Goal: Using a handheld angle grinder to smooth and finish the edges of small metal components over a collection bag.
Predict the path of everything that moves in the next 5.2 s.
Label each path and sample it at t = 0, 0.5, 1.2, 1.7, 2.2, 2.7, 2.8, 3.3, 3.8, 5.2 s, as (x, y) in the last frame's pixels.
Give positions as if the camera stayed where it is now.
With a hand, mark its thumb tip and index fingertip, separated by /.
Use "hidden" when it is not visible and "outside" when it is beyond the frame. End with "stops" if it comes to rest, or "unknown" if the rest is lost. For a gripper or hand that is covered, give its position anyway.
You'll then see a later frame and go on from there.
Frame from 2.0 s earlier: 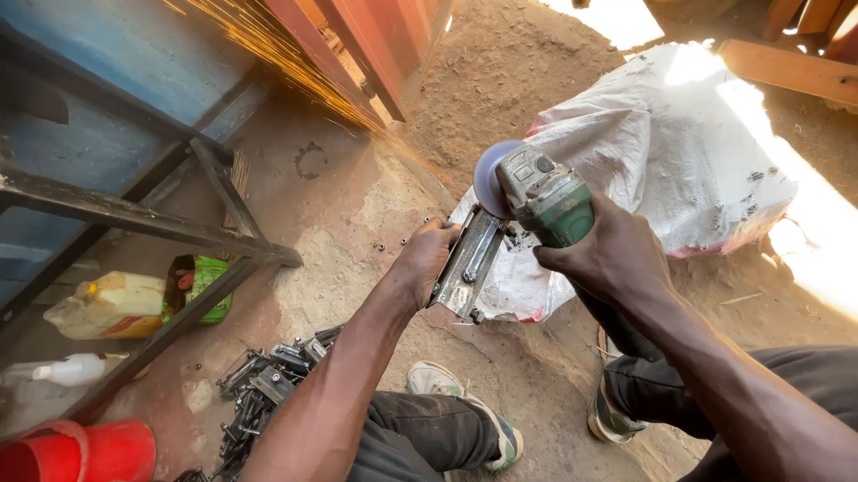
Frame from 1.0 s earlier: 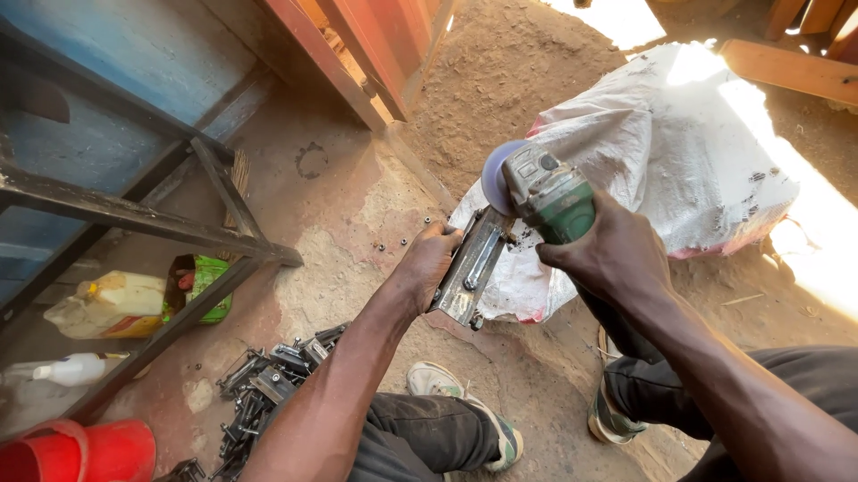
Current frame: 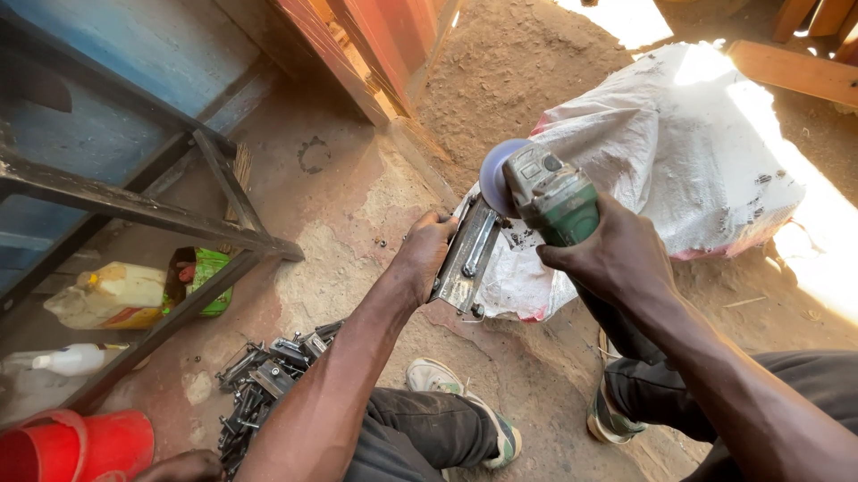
green angle grinder: (566, 220) (567, 219) (588, 218) (630, 228) (640, 221) (699, 220) (692, 223) (657, 241) (621, 219) (521, 259)
metal bracket with bolts: (466, 254) (467, 255) (447, 247) (300, 319) hidden hidden hidden hidden hidden hidden
metal bracket with bolts: hidden hidden hidden (544, 210) (544, 210) (543, 225) (543, 227) (543, 236) (517, 221) (379, 203)
left hand: (467, 220)/(469, 228) (468, 220)/(472, 227) (452, 210)/(436, 212) (287, 343)/(288, 344) (487, 223)/(519, 203) (559, 235)/(566, 216) (563, 233)/(571, 209) (541, 251)/(543, 240) (546, 218)/(545, 210) (333, 214)/(335, 168)
right hand: (523, 250)/(574, 208) (526, 248)/(576, 208) (544, 238)/(593, 211) (587, 234)/(619, 217) (598, 233)/(634, 214) (647, 236)/(693, 214) (645, 239)/(678, 222) (619, 262)/(652, 246) (581, 236)/(615, 227) (489, 283)/(511, 272)

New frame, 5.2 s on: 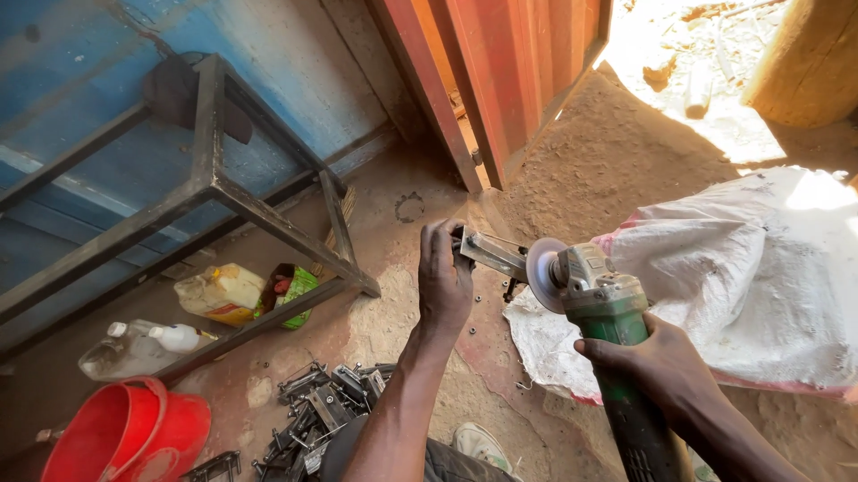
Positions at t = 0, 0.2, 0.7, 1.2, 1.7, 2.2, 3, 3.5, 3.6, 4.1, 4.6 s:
green angle grinder: (613, 332) (606, 332) (606, 336) (609, 335) (616, 332) (617, 332) (615, 335) (623, 370) (620, 371) (610, 366) (615, 364)
metal bracket with bolts: (493, 256) (485, 259) (476, 251) (495, 254) (495, 252) (493, 285) (492, 255) (500, 293) (501, 289) (509, 283) (515, 284)
left hand: (446, 257)/(461, 220) (447, 248)/(450, 209) (456, 231)/(445, 221) (485, 232)/(465, 239) (468, 245)/(467, 224) (495, 274)/(492, 256) (481, 245)/(468, 241) (472, 278)/(465, 277) (475, 272)/(469, 272) (488, 266)/(491, 265) (499, 267)/(498, 264)
right hand: (579, 347)/(600, 343) (571, 349)/(592, 344) (572, 353)/(592, 348) (575, 350)/(597, 348) (582, 346)/(600, 346) (582, 345)/(601, 345) (579, 345)/(597, 339) (583, 382)/(607, 367) (577, 382)/(601, 366) (570, 379)/(598, 362) (575, 377)/(601, 357)

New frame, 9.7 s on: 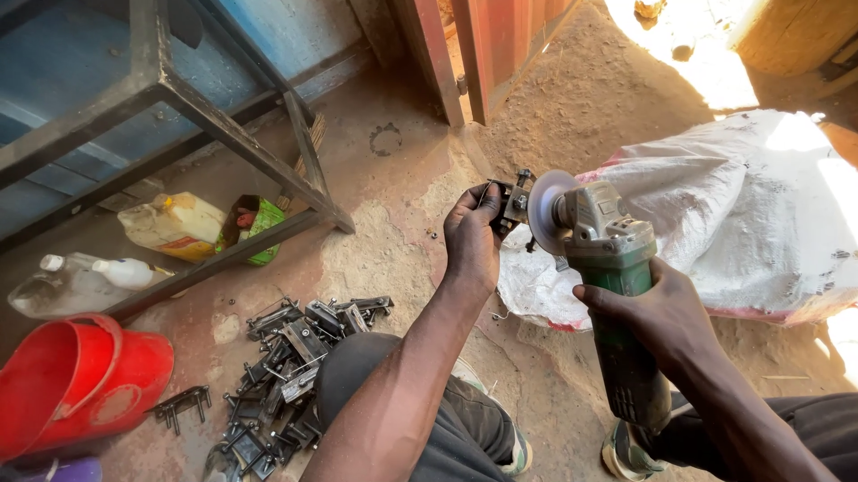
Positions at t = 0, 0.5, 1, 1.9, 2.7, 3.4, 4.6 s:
left hand: (497, 190)/(497, 185) (467, 183)/(468, 178) (475, 185)/(477, 181) (451, 181)/(457, 184) (445, 181)/(452, 182) (455, 179)/(461, 184) (462, 183)/(468, 188)
right hand: (580, 292)/(601, 279) (590, 284)/(610, 275) (579, 290)/(603, 276) (576, 284)/(614, 278) (589, 279)/(629, 273) (586, 278)/(634, 265) (589, 282)/(631, 274)

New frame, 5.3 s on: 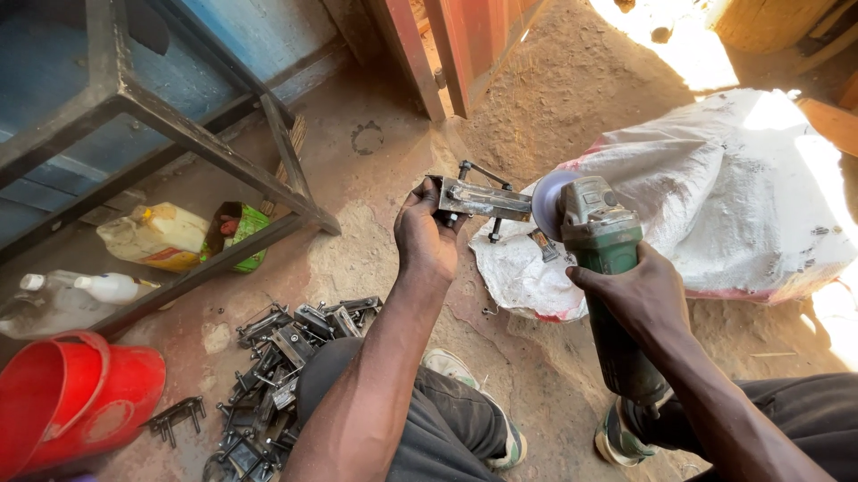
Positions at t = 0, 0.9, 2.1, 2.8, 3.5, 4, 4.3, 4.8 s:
green angle grinder: (606, 261) (608, 261) (585, 270) (598, 271) (621, 257) (615, 257) (602, 262) (592, 267)
metal bracket with bolts: (480, 201) (483, 203) (481, 206) (480, 213) (474, 215) (484, 203) (489, 220) (487, 218)
left hand: (425, 179)/(432, 181) (428, 179)/(433, 182) (450, 181)/(456, 185) (429, 177)/(435, 184) (479, 236)/(473, 220) (477, 215)/(482, 207) (477, 214)/(471, 207) (477, 203)/(460, 197)
right hand: (570, 270)/(611, 264) (569, 271)/(612, 266) (545, 282)/(578, 273) (564, 280)/(595, 276) (581, 263)/(611, 262) (579, 265)/(608, 264) (568, 272)/(594, 267) (560, 276)/(586, 271)

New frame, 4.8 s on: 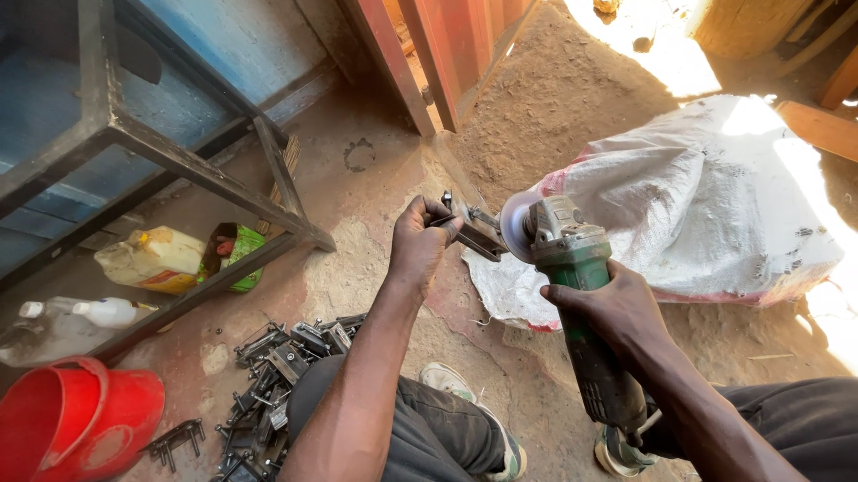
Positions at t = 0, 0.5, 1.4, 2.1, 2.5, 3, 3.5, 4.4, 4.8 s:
left hand: (463, 218)/(447, 213) (467, 209)/(448, 219) (465, 209)/(455, 216) (473, 209)/(463, 216) (476, 211)/(466, 217) (475, 208)/(465, 215) (470, 212)/(460, 218) (465, 207)/(454, 214) (465, 208)/(453, 214)

